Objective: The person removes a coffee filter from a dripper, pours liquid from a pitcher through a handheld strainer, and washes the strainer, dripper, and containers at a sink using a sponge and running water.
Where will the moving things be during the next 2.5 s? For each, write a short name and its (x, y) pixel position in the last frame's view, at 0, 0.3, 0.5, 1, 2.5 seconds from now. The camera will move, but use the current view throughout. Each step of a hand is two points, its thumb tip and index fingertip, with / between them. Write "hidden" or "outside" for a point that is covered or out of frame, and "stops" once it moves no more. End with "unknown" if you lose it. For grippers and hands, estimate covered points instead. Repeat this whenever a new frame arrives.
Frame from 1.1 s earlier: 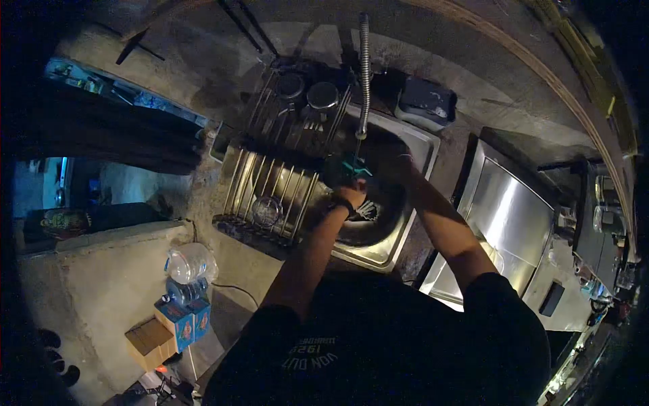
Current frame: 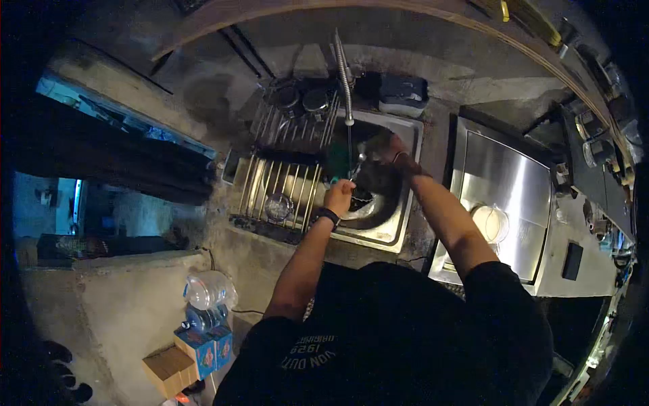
yellow-green sponge: (377, 148) (365, 153) (380, 138) (371, 175) (371, 174)
small metal handheld strainer: (358, 165) (360, 173) (370, 174) (367, 189) hidden
left hand: (348, 186)/(352, 187) (356, 180)/(358, 185) (364, 190)/(369, 198) (358, 179)/(365, 187) (344, 167)/(338, 168)
right hand: (371, 152)/(371, 146) (363, 159)/(361, 158) (374, 138)/(381, 143) (353, 180)/(353, 182) (362, 181)/(365, 173)

